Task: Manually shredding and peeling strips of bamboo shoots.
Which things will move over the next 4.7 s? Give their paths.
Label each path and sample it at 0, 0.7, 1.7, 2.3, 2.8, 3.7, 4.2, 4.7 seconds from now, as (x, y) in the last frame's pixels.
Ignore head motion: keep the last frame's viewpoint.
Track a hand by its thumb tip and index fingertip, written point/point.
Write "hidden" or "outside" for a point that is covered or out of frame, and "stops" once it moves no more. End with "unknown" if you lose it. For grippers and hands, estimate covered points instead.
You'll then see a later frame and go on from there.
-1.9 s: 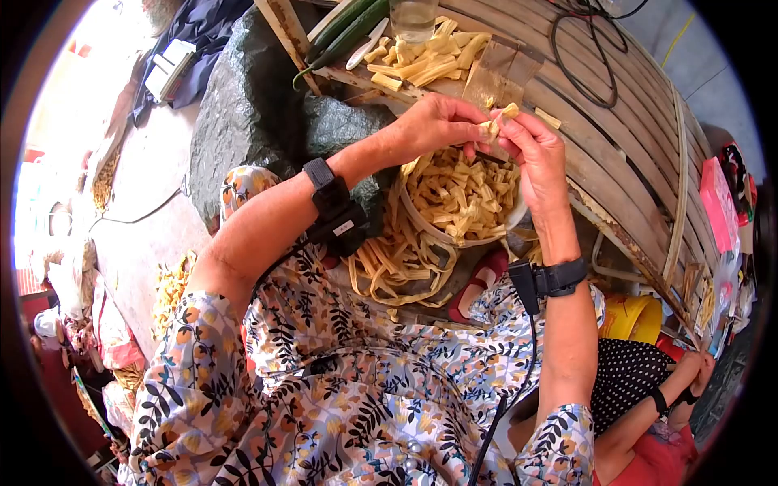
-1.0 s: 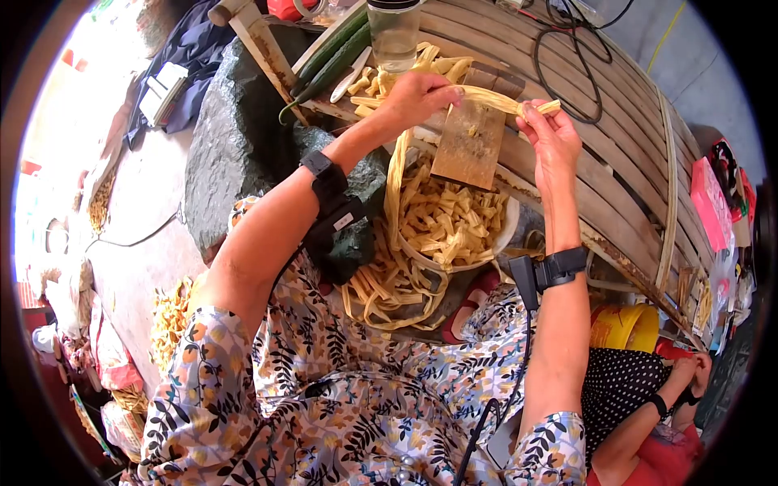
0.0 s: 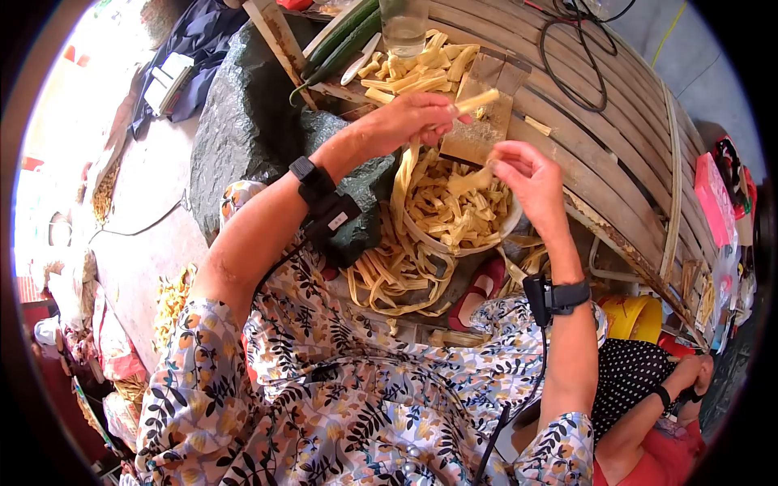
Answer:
pale yellow bamboo shoot strip: (459, 109) (481, 173) (475, 188) (479, 165) (471, 163) (478, 166) (468, 154) (469, 142)
left hand: (454, 110)/(465, 121) (472, 186)/(479, 164) (473, 181)/(487, 201) (481, 149)/(480, 157) (478, 148)/(479, 160) (471, 162)/(466, 182) (465, 159)/(466, 173) (457, 153)/(456, 112)
right hand: (502, 158)/(501, 146) (510, 150)/(511, 148) (461, 193)/(456, 179) (478, 158)/(474, 160) (513, 149)/(506, 142) (502, 161)/(494, 158) (499, 145)/(492, 146) (499, 135)/(500, 134)

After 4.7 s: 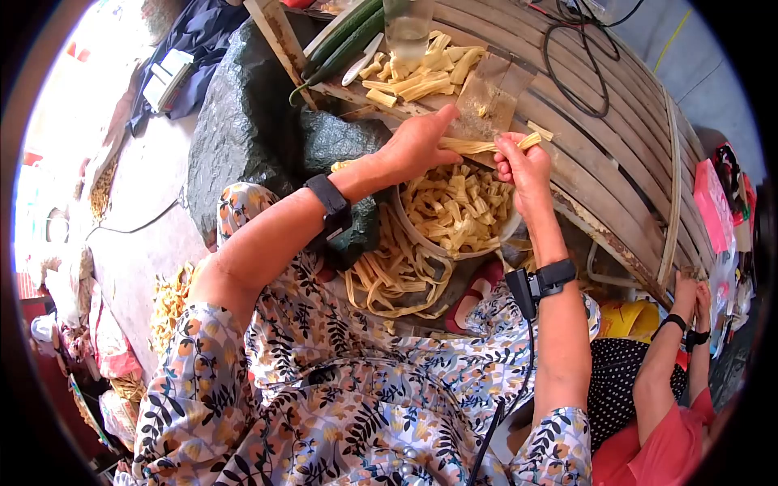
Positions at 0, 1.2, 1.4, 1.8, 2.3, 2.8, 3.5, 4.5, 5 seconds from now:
pale yellow bamboo shoot strip: (469, 146) (474, 148) (476, 145) (472, 142) (468, 149) (481, 97) (486, 85) (454, 157) (454, 179)
left hand: (458, 157)/(457, 115) (470, 158)/(472, 165) (476, 161)/(475, 166) (471, 139)/(475, 167) (468, 149)/(474, 170) (466, 91)/(457, 102) (474, 79)/(463, 88) (471, 146)/(480, 161) (476, 163)/(476, 168)
right hand: (499, 139)/(500, 138) (537, 135)/(529, 136) (533, 135)/(526, 137) (541, 129)/(529, 133) (532, 133)/(530, 133) (531, 108)/(529, 105) (531, 94)/(529, 95) (499, 190)/(499, 185) (504, 161)/(495, 161)

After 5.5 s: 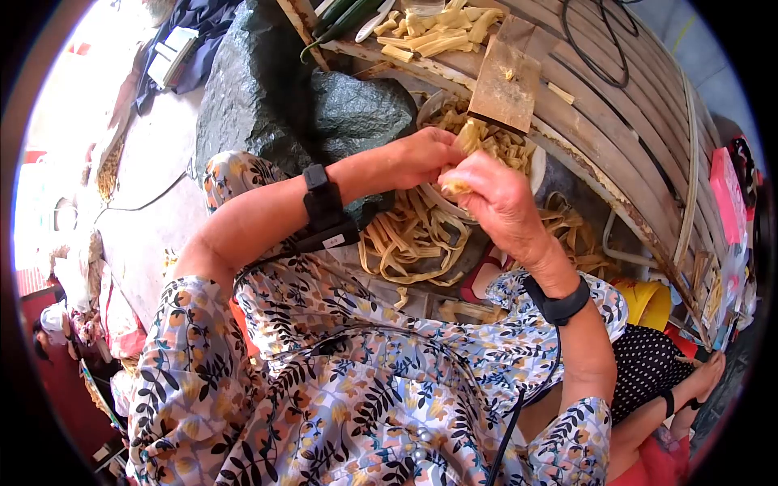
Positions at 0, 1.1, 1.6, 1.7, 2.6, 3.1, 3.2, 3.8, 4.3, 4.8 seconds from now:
pale yellow bamboo shoot strip: (463, 156) (490, 159) (488, 124) (491, 125) (498, 116) (491, 134) (491, 144) (479, 108) (485, 118) (480, 150)
left hand: (476, 153)/(479, 162) (473, 131)/(501, 121) (483, 124)/(483, 112) (484, 122)/(481, 112) (490, 121)/(489, 109) (477, 133)/(476, 116) (479, 146)/(482, 130) (464, 73)/(437, 94) (481, 104)/(482, 119) (491, 116)/(499, 127)
right hand: (450, 194)/(451, 180) (503, 131)/(486, 146) (499, 124)/(496, 128) (495, 128)/(495, 123) (504, 125)/(502, 114) (509, 132)/(491, 128) (506, 135)/(486, 133) (500, 134)/(494, 141) (492, 137)/(483, 135) (511, 114)/(507, 116)

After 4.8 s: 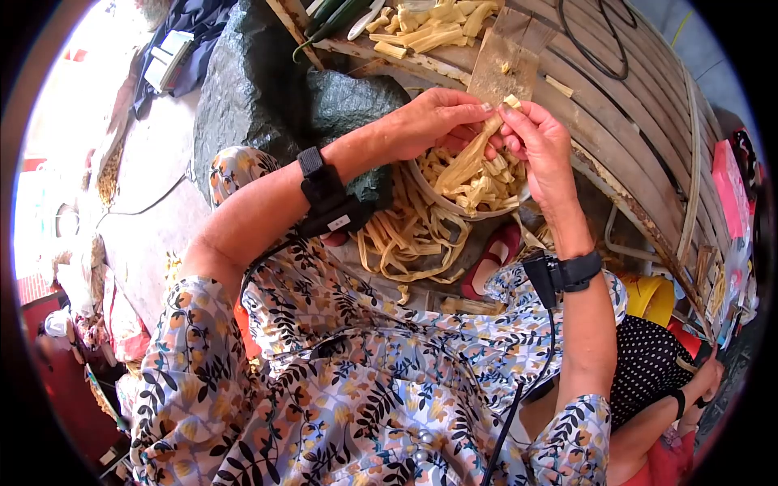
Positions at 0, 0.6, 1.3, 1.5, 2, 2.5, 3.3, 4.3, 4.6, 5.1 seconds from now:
pale yellow bamboo shoot strip: (477, 147) (475, 118) (485, 107) (491, 103) (494, 101) (493, 95) (490, 118) (480, 109) (479, 113) (475, 120)
left hand: (487, 112)/(496, 123) (480, 107)/(486, 99) (484, 108)/(490, 97) (486, 99)/(496, 92) (494, 100)/(497, 97) (498, 104)/(504, 95) (475, 112)/(487, 104) (477, 109)/(495, 106) (481, 112)/(492, 110) (489, 106)/(486, 110)
right hand: (508, 109)/(503, 111) (512, 109)/(505, 109) (509, 110)/(505, 108) (519, 104)/(513, 101) (513, 104)/(507, 101) (513, 108)/(509, 104) (510, 116)/(505, 107) (501, 121)/(502, 113) (497, 123)/(497, 116) (490, 127)/(491, 123)

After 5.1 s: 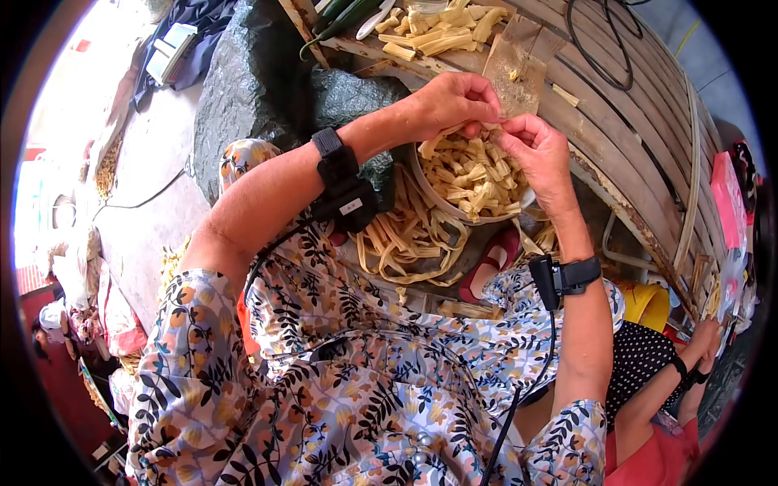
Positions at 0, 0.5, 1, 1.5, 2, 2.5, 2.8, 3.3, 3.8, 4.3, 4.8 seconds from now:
pale yellow bamboo shoot strip: (484, 126) (494, 119) (497, 122) (494, 121) (502, 115) (519, 103) (539, 79) (541, 50) (533, 57) (549, 124) hidden
left hand: (498, 113)/(495, 117) (497, 119)/(511, 115) (503, 117)/(505, 109) (503, 120)/(504, 114) (505, 111)/(512, 110) (517, 109)/(523, 101) (517, 76)/(520, 73) (524, 37)/(523, 38) (511, 43)/(510, 43) (469, 16)/(464, 12) (459, 120)/(450, 132)
right hand: (498, 134)/(499, 130) (515, 128)/(516, 125) (518, 125)/(521, 121) (510, 133)/(512, 130) (531, 119)/(527, 113) (534, 103)/(527, 103) (558, 83)/(555, 76) (564, 59)/(566, 52) (546, 63)/(548, 58) (590, 114)/(550, 113) (504, 156)/(503, 147)

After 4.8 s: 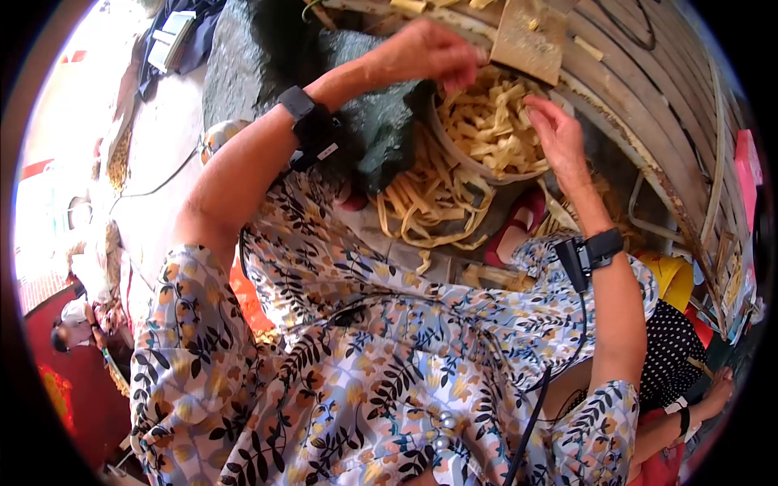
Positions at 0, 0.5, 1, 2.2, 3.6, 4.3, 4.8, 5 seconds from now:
long pale yellow bamboo shoot strip: hidden hidden hidden (436, 159) (479, 109) (508, 98) (513, 95) (495, 96)
left hand: (477, 66)/(468, 80) (390, 178)/(392, 174) (395, 160)/(401, 149) (443, 147)/(435, 152) (319, 32)/(329, 30) (508, 103)/(501, 84) (503, 95)/(499, 83) (498, 76)/(490, 82)
right hand: (528, 108)/(526, 99) (510, 116)/(504, 119) (497, 114)/(491, 115) (492, 124)/(488, 122) (664, 248)/(656, 259) (554, 119)/(547, 115) (536, 93)/(541, 98) (508, 133)/(496, 129)

